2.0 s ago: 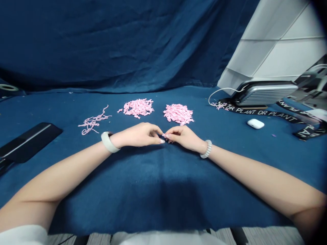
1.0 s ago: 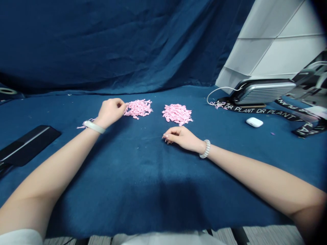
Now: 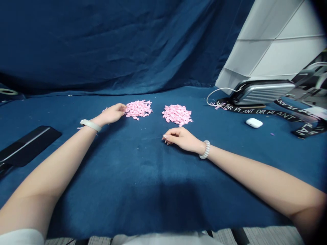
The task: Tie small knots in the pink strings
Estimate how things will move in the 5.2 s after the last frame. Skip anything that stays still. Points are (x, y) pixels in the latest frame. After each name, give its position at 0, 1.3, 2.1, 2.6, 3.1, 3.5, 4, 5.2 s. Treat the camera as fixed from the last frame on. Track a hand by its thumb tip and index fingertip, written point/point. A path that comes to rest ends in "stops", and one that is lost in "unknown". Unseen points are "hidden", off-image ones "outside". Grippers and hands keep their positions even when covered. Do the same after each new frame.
long pink string: hidden hidden (140, 128) (158, 139) (158, 134) (152, 120) (163, 127) (157, 133)
right hand: (164, 137)/(163, 141) (163, 137)/(163, 142) (163, 138)/(158, 129) (162, 142)/(163, 147) (176, 118)/(176, 123) (178, 118)/(179, 124) (176, 119)/(178, 123) (170, 129)/(171, 143)

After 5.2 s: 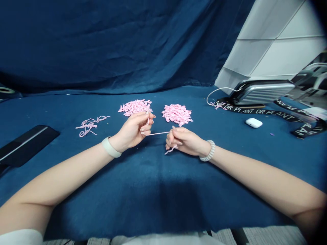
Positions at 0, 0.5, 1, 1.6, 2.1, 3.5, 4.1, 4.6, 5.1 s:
long pink string: (159, 133) (165, 139) (164, 147) (164, 158) (169, 158) (167, 136) (171, 135) (173, 137) (168, 143)
left hand: (152, 116)/(154, 119) (164, 142)/(164, 148) (163, 149)/(163, 156) (162, 167)/(158, 175) (171, 168)/(165, 176) (170, 140)/(167, 137) (171, 140)/(167, 145) (172, 152)/(173, 149) (171, 143)/(170, 148)
right hand: (171, 129)/(172, 143) (175, 124)/(177, 135) (171, 132)/(174, 142) (162, 142)/(172, 154) (165, 139)/(176, 150) (169, 131)/(163, 128) (178, 119)/(182, 126) (180, 117)/(179, 118) (173, 123)/(171, 122)

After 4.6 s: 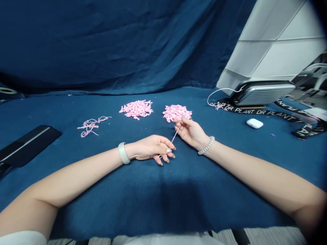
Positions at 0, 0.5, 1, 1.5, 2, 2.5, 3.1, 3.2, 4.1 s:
long pink string: (174, 137) (170, 144) (166, 144) (163, 146) (164, 146) (163, 145) (163, 149) stops
left hand: (173, 152)/(174, 150) (173, 143)/(171, 148) (170, 143)/(170, 139) (169, 142)/(169, 139) (170, 143)/(170, 136) (168, 139)/(168, 139) (166, 136)/(165, 128) (165, 136)/(166, 131) (165, 134)/(164, 133)
right hand: (181, 117)/(180, 119) (174, 123)/(172, 123) (171, 130)/(168, 123) (170, 130)/(169, 130) (170, 126)/(175, 131) (169, 128)/(173, 134) (169, 127)/(173, 132) (169, 127)/(173, 132) (166, 132)/(170, 137)

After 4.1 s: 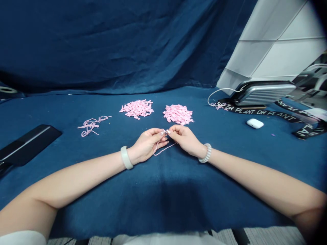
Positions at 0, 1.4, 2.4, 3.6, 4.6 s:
long pink string: (162, 149) (160, 149) (162, 149) (161, 130) (165, 132)
left hand: (165, 134)/(165, 133) (168, 134)/(164, 139) (171, 137)/(168, 140) (161, 121)/(159, 124) (166, 132)/(160, 136)
right hand: (167, 132)/(170, 137) (165, 135)/(164, 131) (167, 133)/(162, 132) (164, 141)/(162, 134) (163, 146)/(163, 121)

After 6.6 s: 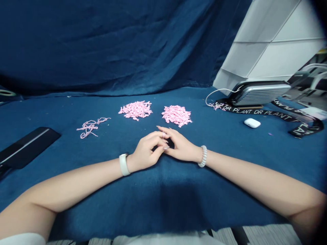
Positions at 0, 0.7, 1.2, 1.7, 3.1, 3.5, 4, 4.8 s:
long pink string: (165, 137) (165, 133) (165, 134) (165, 134) (165, 128) (167, 130) (168, 131) (170, 132)
left hand: (164, 147)/(165, 149) (164, 139)/(164, 142) (162, 141)/(165, 143) (163, 141)/(164, 142) (165, 142)/(165, 143) (166, 142)/(166, 144) (167, 144)/(168, 145) (167, 146)/(168, 147)
right hand: (162, 148)/(156, 127) (165, 141)/(163, 120) (164, 143)/(160, 123) (164, 143)/(161, 127) (164, 140)/(162, 120) (168, 132)/(167, 128) (170, 129)/(169, 126) (168, 128)/(171, 130)

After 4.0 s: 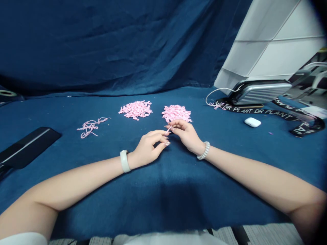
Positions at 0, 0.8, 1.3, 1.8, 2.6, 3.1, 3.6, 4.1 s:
long pink string: (169, 130) (170, 131) (171, 131) (171, 130) (171, 133) (168, 131) (164, 144) (164, 156)
left hand: (167, 144)/(168, 145) (167, 146)/(168, 146) (168, 145)/(168, 146) (168, 146)/(168, 147) (166, 139)/(166, 142) (163, 138)/(163, 141) (158, 146)/(155, 150) (163, 153)/(159, 158)
right hand: (170, 129)/(169, 125) (168, 127)/(171, 129) (171, 124)/(172, 126) (174, 122)/(175, 125) (175, 127)/(175, 131) (174, 126)/(175, 129) (176, 140)/(175, 145) (172, 140)/(176, 149)

